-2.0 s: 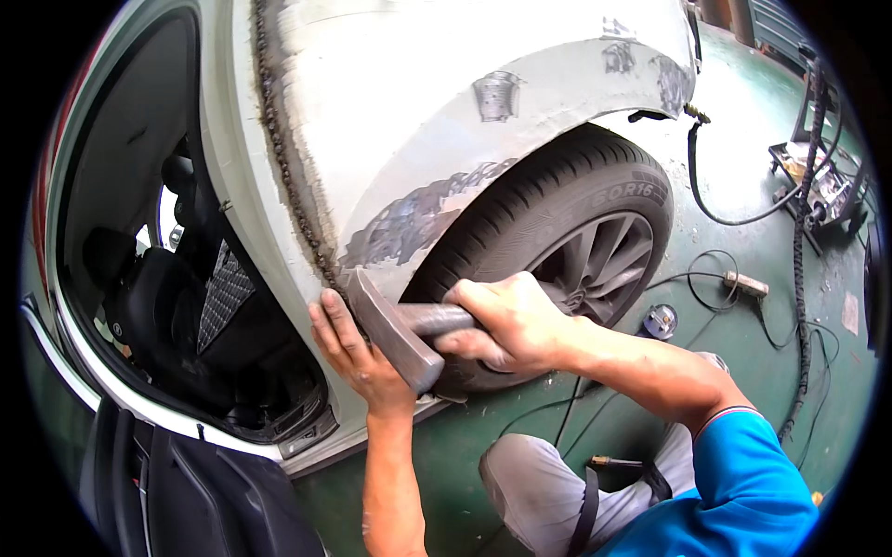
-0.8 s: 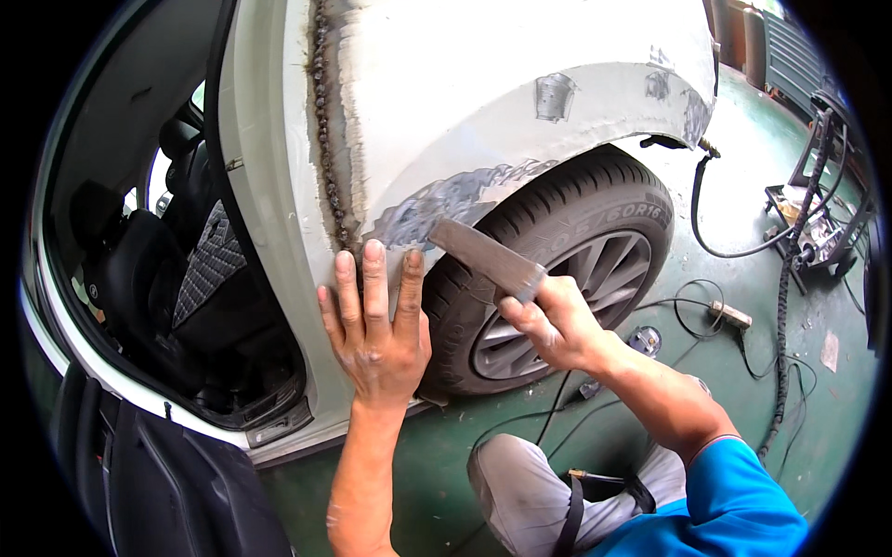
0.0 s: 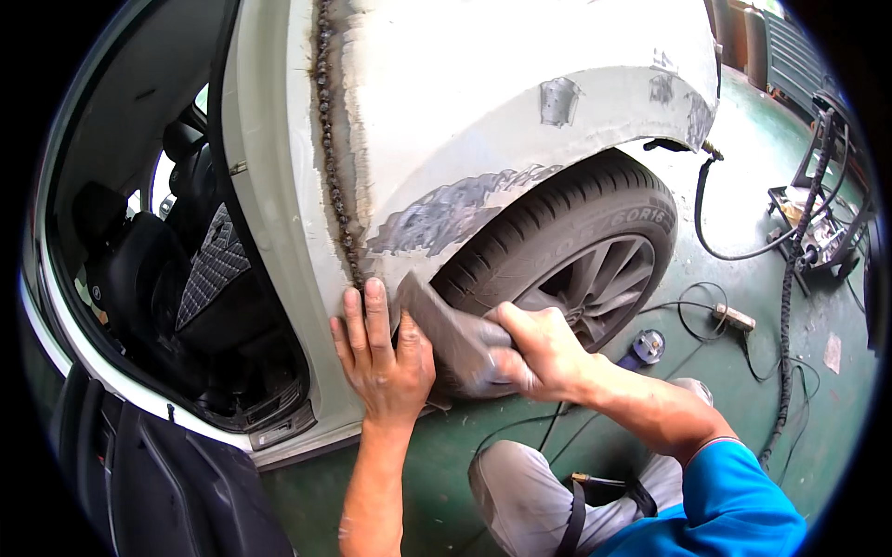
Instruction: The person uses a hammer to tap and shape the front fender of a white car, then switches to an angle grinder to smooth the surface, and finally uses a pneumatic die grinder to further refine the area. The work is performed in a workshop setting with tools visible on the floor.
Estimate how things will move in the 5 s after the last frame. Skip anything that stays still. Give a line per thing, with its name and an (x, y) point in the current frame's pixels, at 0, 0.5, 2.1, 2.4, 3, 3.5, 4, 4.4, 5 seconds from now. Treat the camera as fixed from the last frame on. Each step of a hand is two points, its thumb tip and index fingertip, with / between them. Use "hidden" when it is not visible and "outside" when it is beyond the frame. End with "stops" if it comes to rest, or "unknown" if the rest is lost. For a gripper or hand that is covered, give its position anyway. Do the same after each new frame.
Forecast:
metal body hammer: (457, 334) (436, 321) (485, 333) (574, 311) (568, 275) (537, 270) (487, 283) (455, 293) (437, 280)
left hand: (411, 325)/(405, 298) (419, 331)/(400, 291) (413, 326)/(400, 289) (419, 318)/(418, 275) (437, 282)/(454, 237) (440, 287)/(453, 239) (444, 308)/(443, 263) (457, 312)/(435, 266) (450, 310)/(432, 269)
right hand: (473, 370)/(498, 338) (466, 358)/(497, 329) (520, 369)/(538, 349) (575, 350)/(577, 334) (546, 321)/(550, 293) (532, 306)/(539, 277) (496, 317)/(514, 280) (482, 325)/(501, 292) (473, 316)/(505, 290)

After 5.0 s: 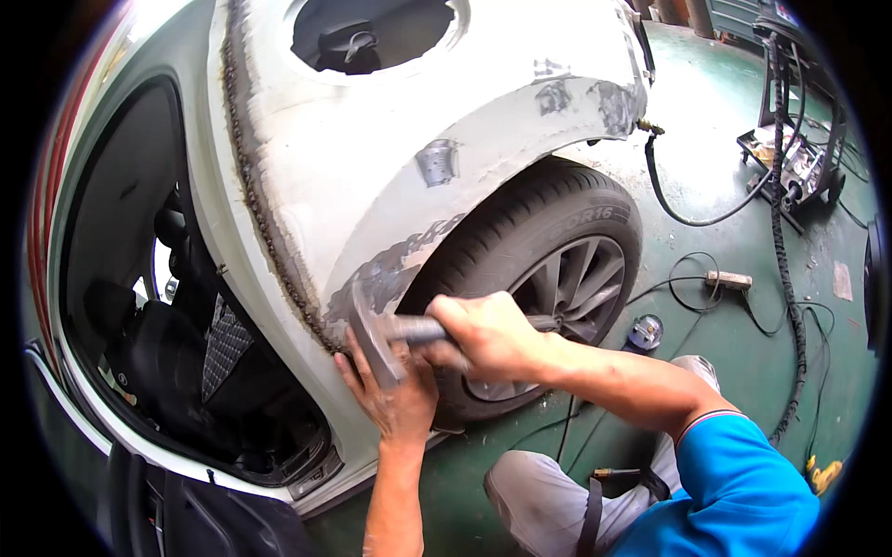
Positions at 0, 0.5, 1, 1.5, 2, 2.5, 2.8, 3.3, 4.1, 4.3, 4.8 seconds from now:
metal body hammer: (390, 331) (556, 265) (465, 280) (528, 242) (462, 296) (470, 311) (458, 300) (507, 346) (523, 271) (512, 276) (478, 272)
left hand: (415, 351)/(390, 321) (450, 263)/(451, 202) (411, 329)/(406, 284) (402, 324)/(397, 283) (418, 344)/(397, 301) (418, 353)/(401, 316) (417, 355)/(398, 314) (410, 367)/(393, 328) (428, 296)/(433, 249) (411, 321)/(417, 281) (415, 323)/(416, 284)
right hand: (425, 355)/(450, 327) (549, 313)/(540, 296) (476, 311)/(493, 293) (514, 291)/(511, 268) (465, 341)/(458, 309) (447, 351)/(457, 331) (441, 337)/(451, 315) (511, 382)/(502, 350) (509, 313)/(510, 286) (489, 311)/(496, 289) (477, 307)/(488, 288)

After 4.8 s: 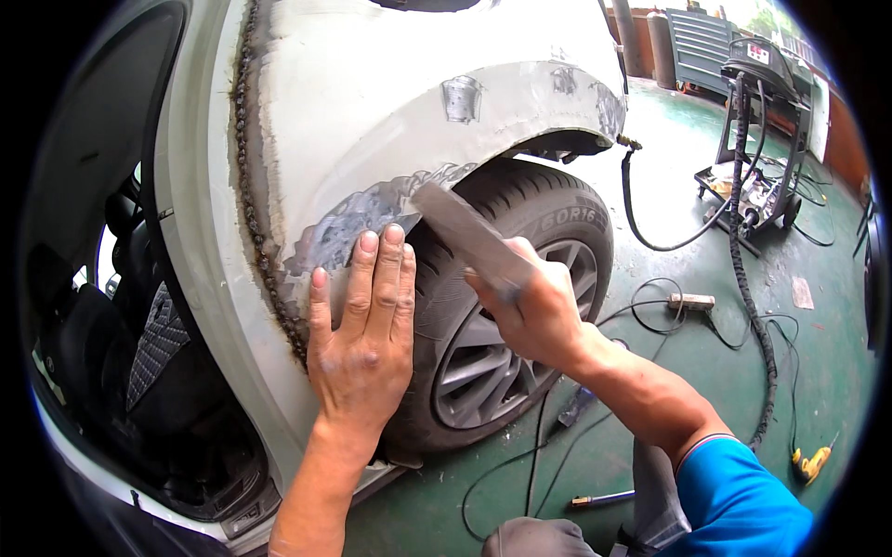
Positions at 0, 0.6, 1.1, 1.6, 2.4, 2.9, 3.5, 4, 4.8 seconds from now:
metal body hammer: (475, 241) (482, 201) (469, 218) (554, 233) (454, 247) (551, 169) (513, 182) (552, 150) (596, 269)
left hand: (393, 301)/(401, 249) (390, 307)/(401, 246) (392, 314)/(401, 251) (420, 257)/(407, 164) (393, 303)/(396, 217) (397, 304)/(394, 220) (397, 306)/(395, 224) (398, 303)/(396, 224) (376, 353)/(369, 300)
right hand: (470, 284)/(487, 260) (481, 247)/(501, 230) (478, 252)/(497, 236) (534, 273)/(539, 273) (471, 269)/(489, 245) (538, 200)/(553, 198) (525, 211)/(541, 200) (547, 184)/(562, 188) (569, 310)/(572, 315)

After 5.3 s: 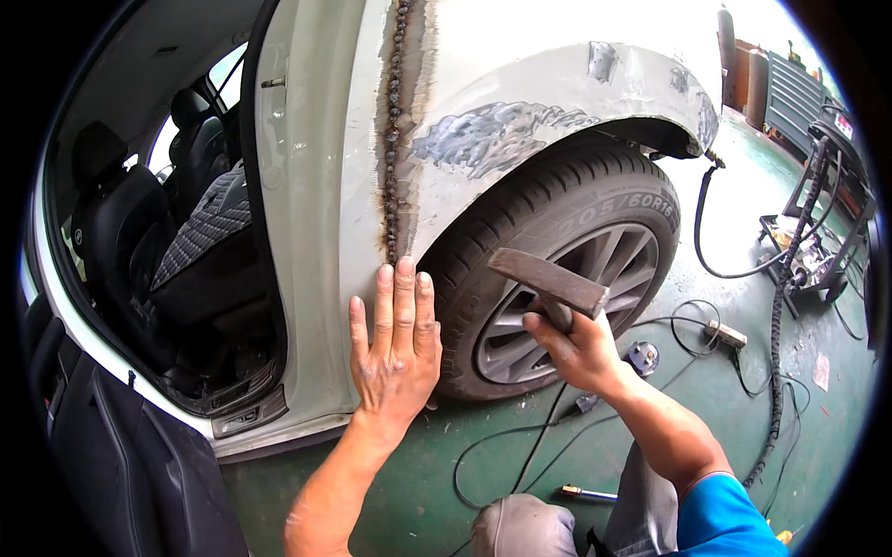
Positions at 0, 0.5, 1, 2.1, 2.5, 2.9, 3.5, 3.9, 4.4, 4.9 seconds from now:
metal body hammer: (549, 285) (475, 291) (469, 281) (500, 400) (531, 400) (560, 361) (509, 174) (490, 187) (531, 255) (536, 322)
left hand: (431, 326)/(423, 273) (425, 336)/(416, 284) (432, 340)/(422, 286) (396, 301)/(333, 263) (478, 236)/(463, 159) (481, 228)/(450, 152) (449, 274)/(419, 207) unknown
right hand: (527, 322)/(534, 317) (488, 314)/(490, 282) (492, 299)/(491, 269) (516, 419)/(527, 402) (549, 417)/(560, 402) (551, 385)/(559, 367) (497, 234)/(514, 212) (481, 239)/(503, 217) (524, 305)/(529, 262) (539, 358)/(546, 335)

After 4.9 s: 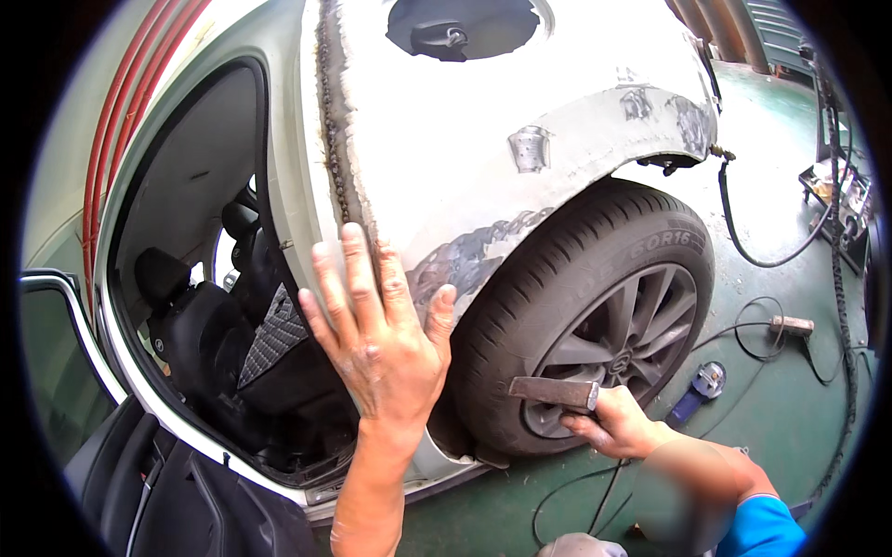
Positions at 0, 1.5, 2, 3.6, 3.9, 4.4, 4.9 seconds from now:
metal body hammer: (557, 394) (421, 231) (409, 271) (571, 68) (635, 83) (620, 102) (638, 111)
left hand: (452, 289)/(373, 241) (478, 332)/(408, 283) (468, 343)/(403, 298) (552, 133)/(492, 63) (520, 278)/(476, 179) (516, 198)/(453, 113) (519, 179)/(460, 95)
right hand: (563, 426)/(569, 404) (451, 282)/(476, 261) (452, 313)/(483, 289) (544, 118)/(549, 138) (600, 134)/(603, 151) (590, 155)/(594, 168) (610, 160)/(610, 177)

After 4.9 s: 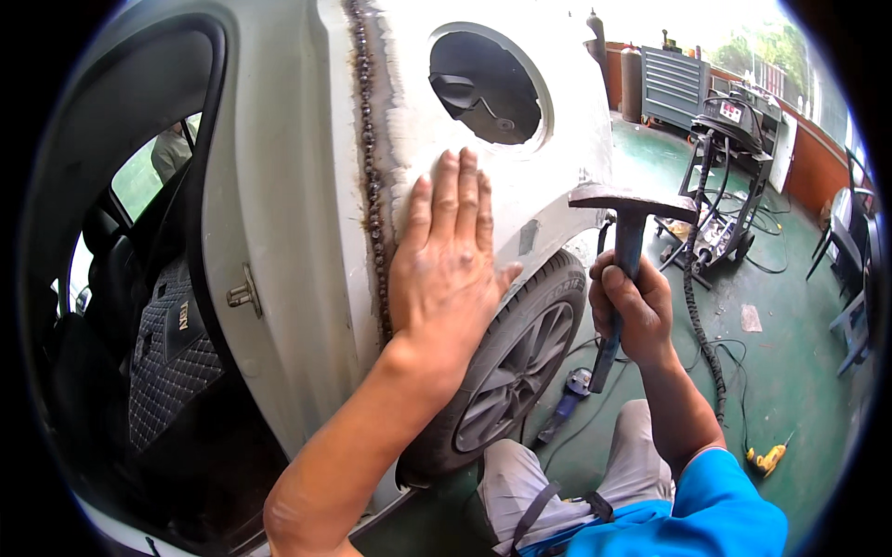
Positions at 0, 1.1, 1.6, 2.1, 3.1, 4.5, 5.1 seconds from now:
metal body hammer: (629, 241) (526, 212) (519, 226) (643, 259) (784, 266) (537, 333) (473, 331)
left hand: (516, 258)/(482, 174) (485, 352)/(446, 270) (479, 354)/(445, 271) (482, 335)/(462, 250) (410, 335)/(462, 270) (366, 327)/(437, 254) (310, 322)/(386, 251)
right hand: (609, 269)/(594, 272) (512, 261)/(538, 244) (526, 262)/(551, 255) (630, 282)/(637, 285) (788, 263)/(774, 284) (498, 350)/(500, 405) (411, 380)/(438, 423)

